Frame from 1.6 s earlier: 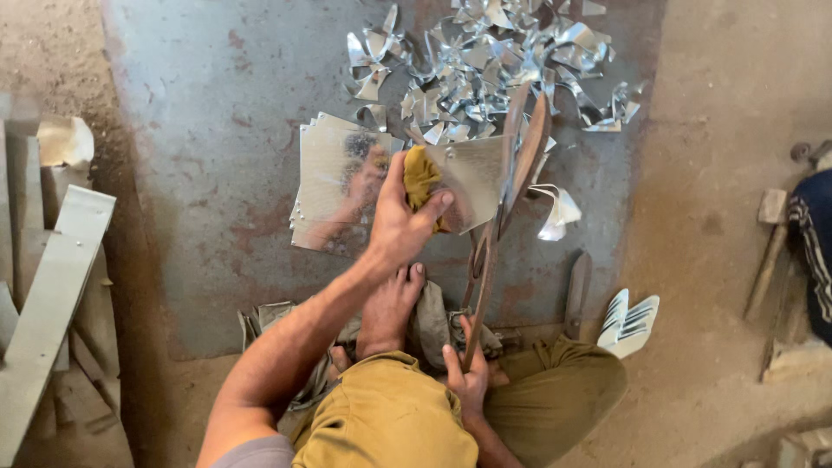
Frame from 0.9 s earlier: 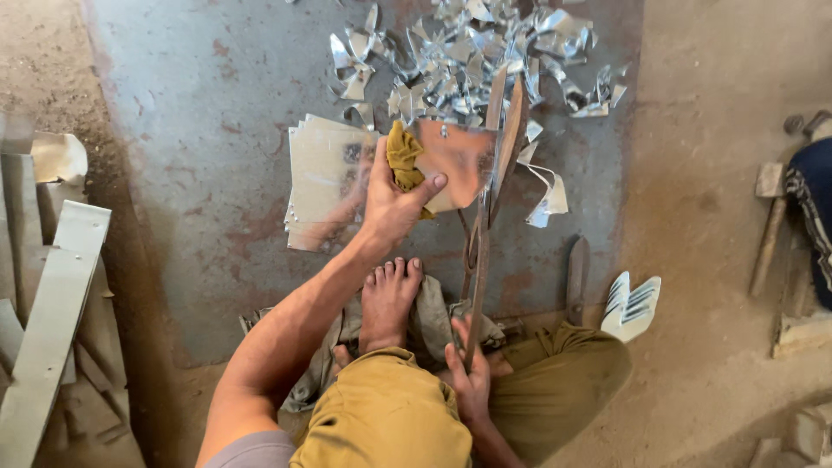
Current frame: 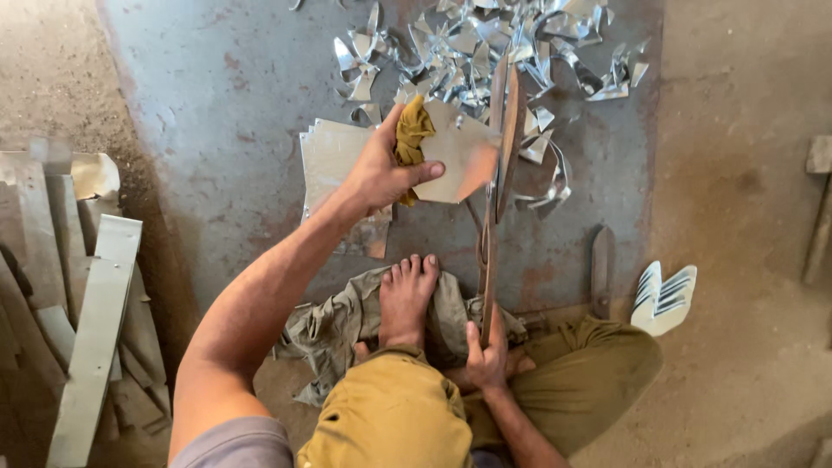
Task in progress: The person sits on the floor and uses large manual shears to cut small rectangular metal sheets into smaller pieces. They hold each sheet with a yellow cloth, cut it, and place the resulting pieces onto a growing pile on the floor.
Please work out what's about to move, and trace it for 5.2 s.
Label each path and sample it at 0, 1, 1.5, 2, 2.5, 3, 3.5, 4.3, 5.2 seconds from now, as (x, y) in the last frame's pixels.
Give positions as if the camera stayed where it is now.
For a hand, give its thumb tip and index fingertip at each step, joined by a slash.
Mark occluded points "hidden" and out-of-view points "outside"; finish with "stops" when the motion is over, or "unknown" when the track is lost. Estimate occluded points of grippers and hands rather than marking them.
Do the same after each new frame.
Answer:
yellow cloth: (413, 134) (479, 78) (400, 154) (442, 157) (449, 114) (451, 117) (465, 107) (464, 110) (465, 145)
shiny metal sheet with two lobes: (455, 153) (470, 122) (458, 108) (474, 124) (493, 112) (499, 118) (512, 114) (514, 116) (504, 152)
left hand: (441, 169)/(427, 106) (446, 136)/(470, 82) (401, 148)/(386, 114) (461, 154)/(426, 126) (477, 136)/(451, 73) (476, 139)/(457, 77) (483, 142)/(479, 67) (486, 138)/(477, 65) (483, 175)/(477, 107)
right hand: (470, 323)/(491, 298) (470, 325)/(485, 297) (469, 325)/(479, 298) (477, 383)/(468, 361) (470, 352)/(467, 331) (469, 362)/(473, 335) (468, 337)/(487, 305) (471, 318)/(489, 292) (470, 340)/(480, 310)

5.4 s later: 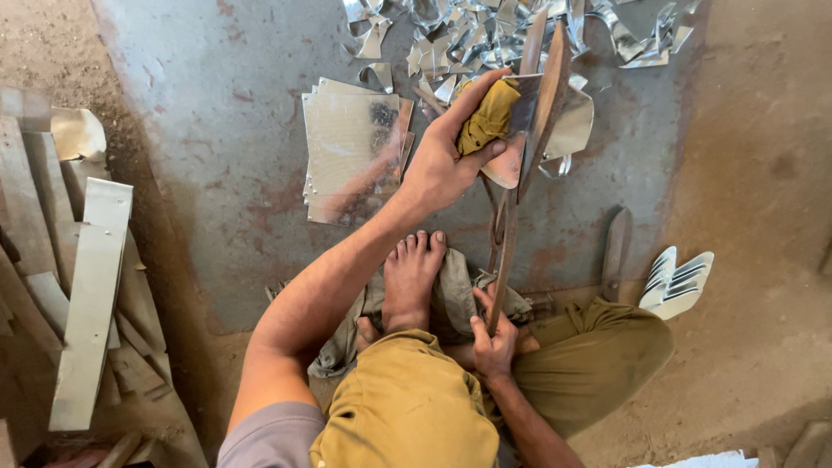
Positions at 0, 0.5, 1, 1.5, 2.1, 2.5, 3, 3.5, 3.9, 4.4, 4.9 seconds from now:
large metal shears: (515, 185) (516, 185) (518, 190) (519, 183) (520, 181) (522, 176) (522, 184) (532, 182) (528, 176) (524, 173) (521, 177)
yellow cloth: (487, 117) (480, 64) (537, 66) (534, 67) (505, 133) (509, 116) (502, 121) (503, 119) (498, 122) (491, 123) (484, 151)
shiny metal sheet with two lobes: (530, 126) (527, 126) (524, 138) (525, 136) (531, 124) (535, 117) (535, 117) (535, 120) (534, 129) (530, 127) (521, 158)
left hand: (505, 150)/(505, 73) (490, 66)/(488, 22) (542, 77)/(522, 79) (536, 80)/(518, 84) (496, 87)/(515, 97) (491, 95)/(502, 96) (498, 94)/(508, 96) (494, 98)/(510, 96) (495, 106)/(513, 103) (485, 105)/(501, 106) (485, 133)/(498, 128)
right hand: (476, 317)/(479, 291) (478, 315)/(478, 294) (487, 350)/(473, 340) (495, 313)/(505, 283) (480, 287)/(499, 261) (480, 284)/(498, 260) (481, 285)/(499, 260) (483, 290)/(504, 265) (478, 283)/(495, 257) (479, 276)/(492, 254) (484, 281)/(488, 263)

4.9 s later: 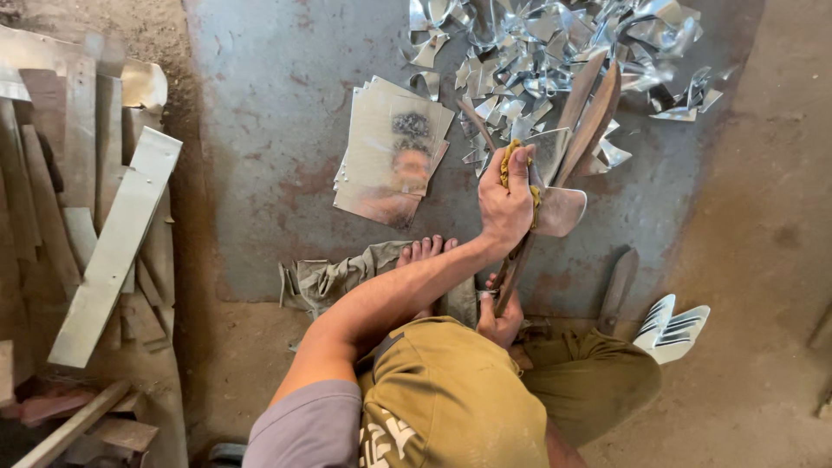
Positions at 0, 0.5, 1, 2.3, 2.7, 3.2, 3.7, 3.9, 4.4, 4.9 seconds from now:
large metal shears: (542, 202) (542, 212) (537, 214) (529, 205) (522, 189) (541, 204) stops
yellow cloth: (515, 169) (504, 127) (492, 173) (537, 99) (526, 103) (463, 234) (410, 235) (398, 236) (390, 231) (343, 197)
shiny metal sheet with two lobes: (549, 182) (515, 177) (532, 205) (502, 143) (500, 152) (502, 263) (707, 364) (695, 379) (672, 355) (672, 355)
left hand: (520, 152)/(531, 151) (520, 134)/(506, 135) (508, 162)/(494, 176) (543, 112)/(522, 95) (534, 103)/(520, 84) (474, 223)/(472, 222) (421, 230)/(419, 222) (418, 242)/(404, 240) (417, 238)/(396, 230) (359, 196)/(343, 180)
right hand: (489, 296)/(495, 279) (490, 350)/(489, 330) (471, 351)/(482, 323) (479, 324)/(509, 296) (482, 292)/(529, 278) (505, 291)/(500, 276) (712, 356)/(707, 351) (708, 371)/(712, 367) (694, 361)/(711, 358) (447, 286)/(455, 262)

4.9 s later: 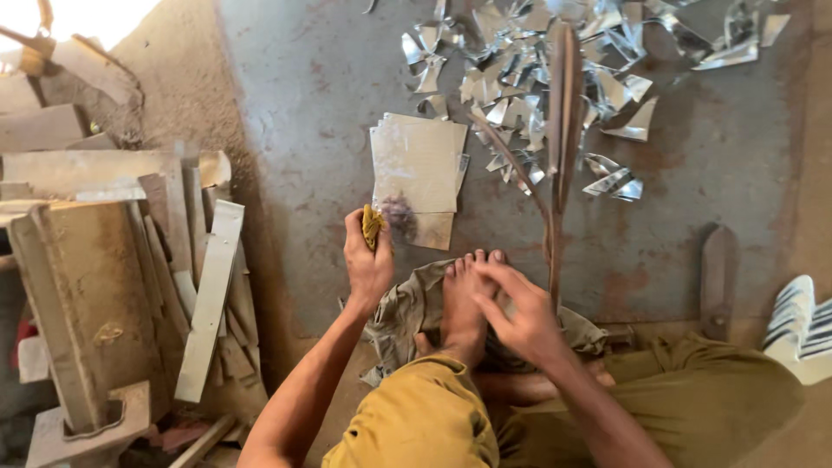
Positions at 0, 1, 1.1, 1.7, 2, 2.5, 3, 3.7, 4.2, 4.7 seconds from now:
yellow cloth: (372, 226) (400, 216) (407, 219) (385, 221) (372, 213) (382, 197) (375, 203) (387, 220) (378, 236) (381, 238)
shiny rectangular metal sheet: (416, 173) (416, 173) (416, 173) (416, 173) (416, 173) (416, 173) (416, 173) (404, 183) (416, 190) (475, 243)
curled metal scrap: (611, 178) (611, 178) (601, 164) (710, 42) hidden hidden hidden hidden hidden hidden
left hand: (386, 223)/(370, 210) (413, 214)/(401, 198) (420, 219)/(410, 203) (397, 218)/(389, 209) (382, 210)/(375, 200) (391, 199)/(376, 173) (382, 200)/(370, 178) (393, 214)/(379, 199) (375, 219)/(364, 199) (361, 209)/(386, 201)
right hand: (481, 296)/(483, 270) (598, 158)/(612, 139) (588, 149)/(596, 147) (686, 43)/(694, 18) (537, 211)/(534, 208) (435, 215)/(459, 185) (436, 224)/(454, 190) (444, 191)/(451, 172) (456, 201)/(457, 198) (527, 280)/(531, 298)

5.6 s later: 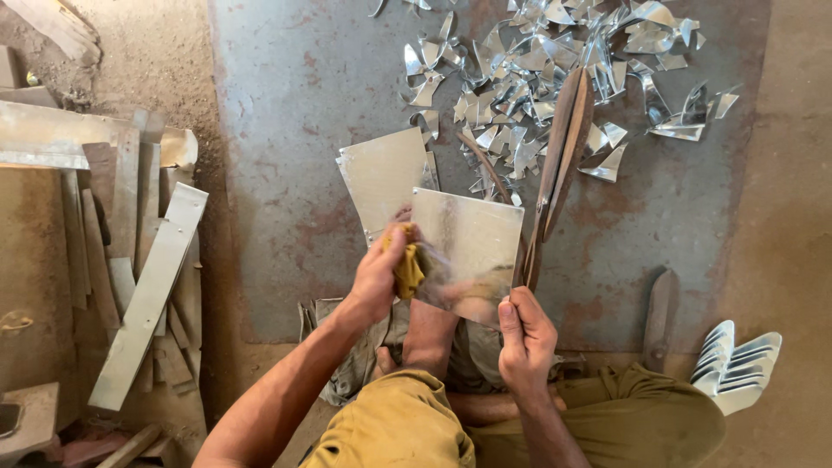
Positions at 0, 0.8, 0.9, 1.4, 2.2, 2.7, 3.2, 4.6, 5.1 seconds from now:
large metal shears: (543, 208) (543, 208) (543, 208) (541, 225) (539, 222) (540, 225) (543, 225) (541, 230) (533, 223)
yellow cloth: (407, 263) (413, 202) (392, 129) (473, 105) (486, 101) (486, 103) (482, 105) hidden (664, 96)
shiny rectangular metal sheet: (464, 256) (461, 196) (443, 98) (529, 95) (543, 101) (544, 103) (538, 106) (646, 152) (647, 180)
left hand: (398, 226)/(420, 220) (438, 198)/(422, 172) (423, 124)/(400, 98) (501, 103)/(478, 69) (516, 103)/(495, 56) (514, 107)/(496, 60) (511, 107)/(493, 60) (739, 61)/(725, 58) (810, 99)/(793, 79)
right hand: (504, 301)/(503, 314) (540, 305)/(554, 281) (503, 334)/(541, 306) (487, 397)/(483, 402) (501, 387)/(494, 375) (502, 391)/(494, 381) (494, 373)/(508, 351) (496, 382)/(494, 357) (506, 391)/(490, 369)

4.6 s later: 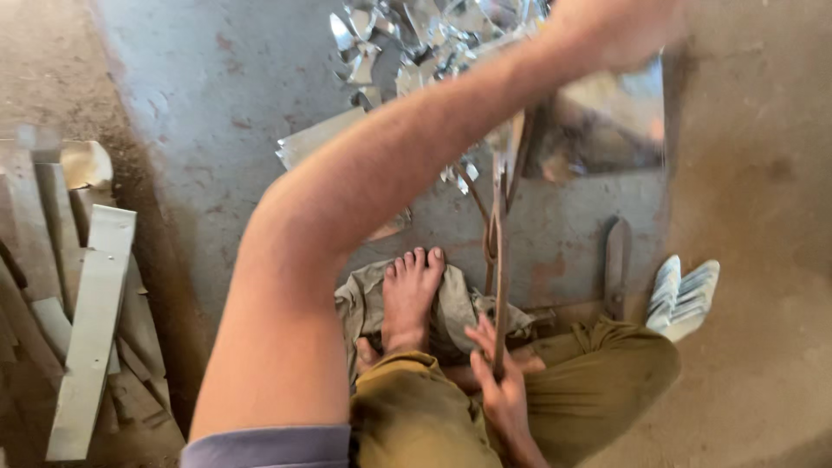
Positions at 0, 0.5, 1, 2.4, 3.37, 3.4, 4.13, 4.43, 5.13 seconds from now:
large metal shears: (502, 208) (503, 209) (504, 211) (505, 208) (504, 202) (504, 201) (504, 224) (506, 183) (509, 199)
yellow cloth: hidden (603, 51) (608, 55) (610, 76) (713, 126) (714, 128) (659, 130) hidden hidden
shiny rectangular metal sheet: (591, 110) (596, 138) (596, 138) (596, 153) (594, 152) (592, 151) (601, 125) hidden hidden
left hand: (671, 9)/(658, 7) (737, 44)/(720, 25) (745, 39)/(732, 36) (727, 92)/(704, 81) (742, 102)/(704, 97) (740, 107)/(697, 104) (701, 181)/(677, 171) unknown
right hand: (476, 354)/(471, 331) (487, 363)/(469, 344) (483, 360)/(466, 343) (469, 325)/(492, 298) (473, 334)/(495, 303) (471, 328)/(496, 298) (472, 331)/(492, 294) (471, 328)/(488, 296) (475, 345)/(474, 319)

